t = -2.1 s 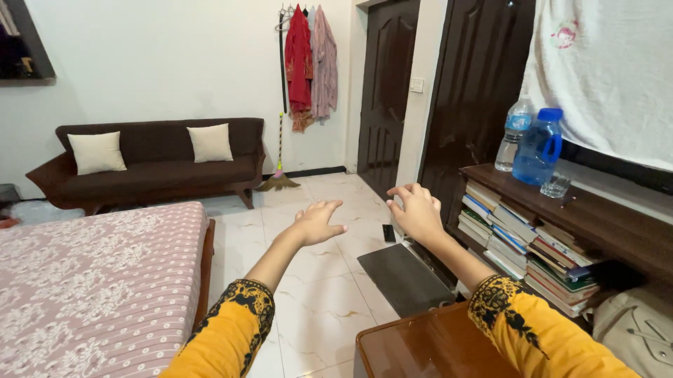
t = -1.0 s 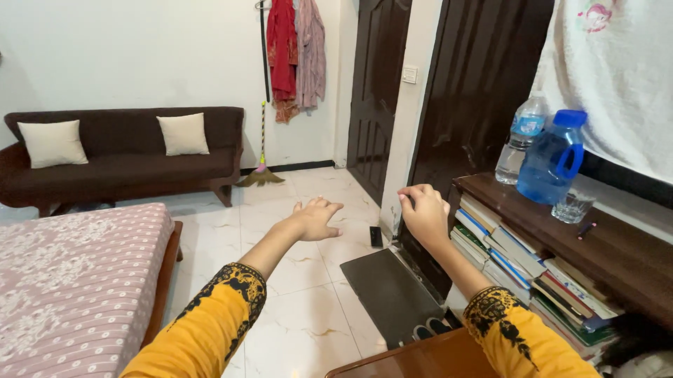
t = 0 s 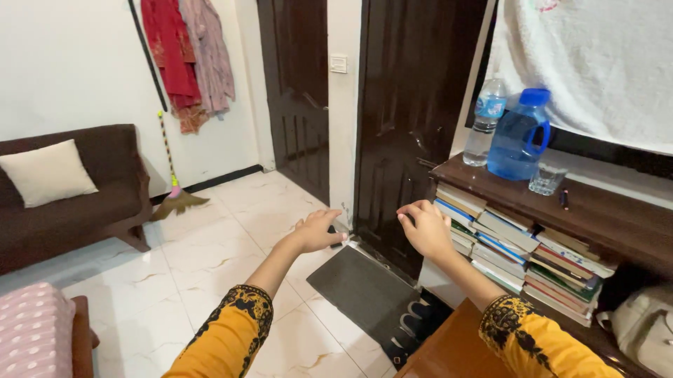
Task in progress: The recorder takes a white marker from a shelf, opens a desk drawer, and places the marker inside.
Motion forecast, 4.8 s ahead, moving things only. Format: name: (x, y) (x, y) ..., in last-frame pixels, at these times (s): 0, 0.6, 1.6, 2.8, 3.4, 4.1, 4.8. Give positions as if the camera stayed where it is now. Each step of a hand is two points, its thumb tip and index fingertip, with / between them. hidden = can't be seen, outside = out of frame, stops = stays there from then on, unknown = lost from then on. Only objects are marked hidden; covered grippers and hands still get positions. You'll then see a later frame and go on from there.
left hand: (344, 239)/(340, 211) (389, 228)/(388, 204) (471, 208)/(475, 187) (523, 217)/(521, 201) stops
right hand: (401, 218)/(400, 214) (451, 209)/(451, 207) (525, 201)/(529, 199) (564, 215)/(568, 215) (565, 210)/(569, 214) (562, 207)/(571, 209) (559, 208)/(567, 207)

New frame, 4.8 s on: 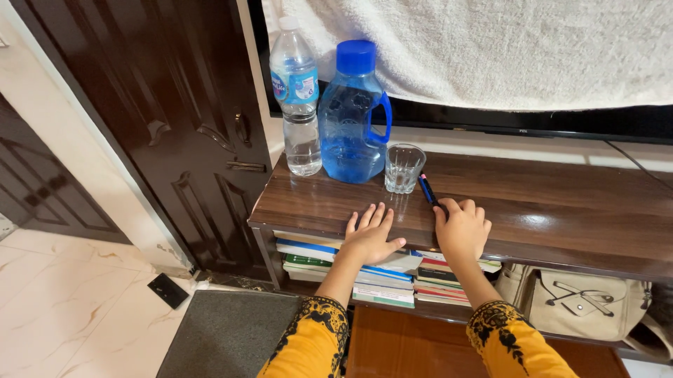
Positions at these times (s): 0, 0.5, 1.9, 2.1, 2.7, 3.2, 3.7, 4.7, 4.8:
black marker with pink band: (433, 196) (436, 201) (454, 244) (465, 248) (503, 272) (504, 284) (465, 296) outside outside
left hand: (404, 241)/(389, 209) (405, 237)/(390, 209) (403, 243)/(392, 215) (431, 230)/(425, 216) (466, 262)/(460, 254) (462, 268)/(457, 275) (426, 257)/(425, 278) outside outside
right hand: (436, 208)/(442, 202) (439, 210)/(452, 207) (471, 266)/(481, 270) (498, 265)/(501, 264) (553, 282)/(547, 275) (567, 304)/(560, 299) (523, 326)/(515, 325) outside outside

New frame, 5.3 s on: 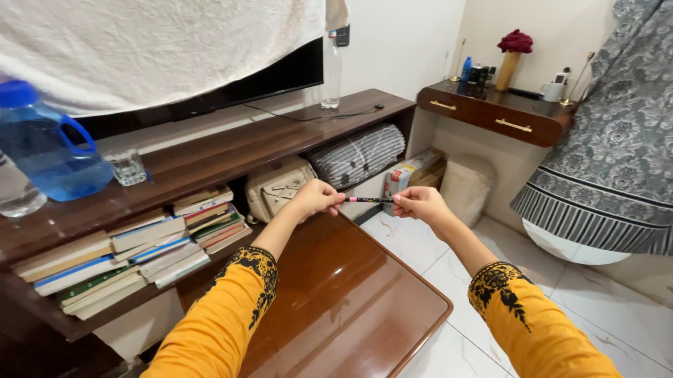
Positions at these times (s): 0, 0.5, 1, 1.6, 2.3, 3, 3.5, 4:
black marker with pink band: (368, 200) (400, 200) (401, 183) (418, 165) (465, 161) (492, 166) (491, 159) (486, 140)
left hand: (343, 196)/(341, 203) (373, 200)/(370, 201) (373, 181)/(374, 182) (396, 160)/(397, 162) (438, 156)/(438, 159) (464, 163)/(462, 168) (465, 153)/(465, 157) (463, 135)/(462, 138)
right hand: (396, 196)/(394, 201) (429, 197)/(426, 203) (428, 178)/(424, 184) (445, 165)/(441, 169) (496, 160)/(490, 164) (527, 163)/(519, 167) (523, 159)/(517, 163) (516, 138)/(509, 142)

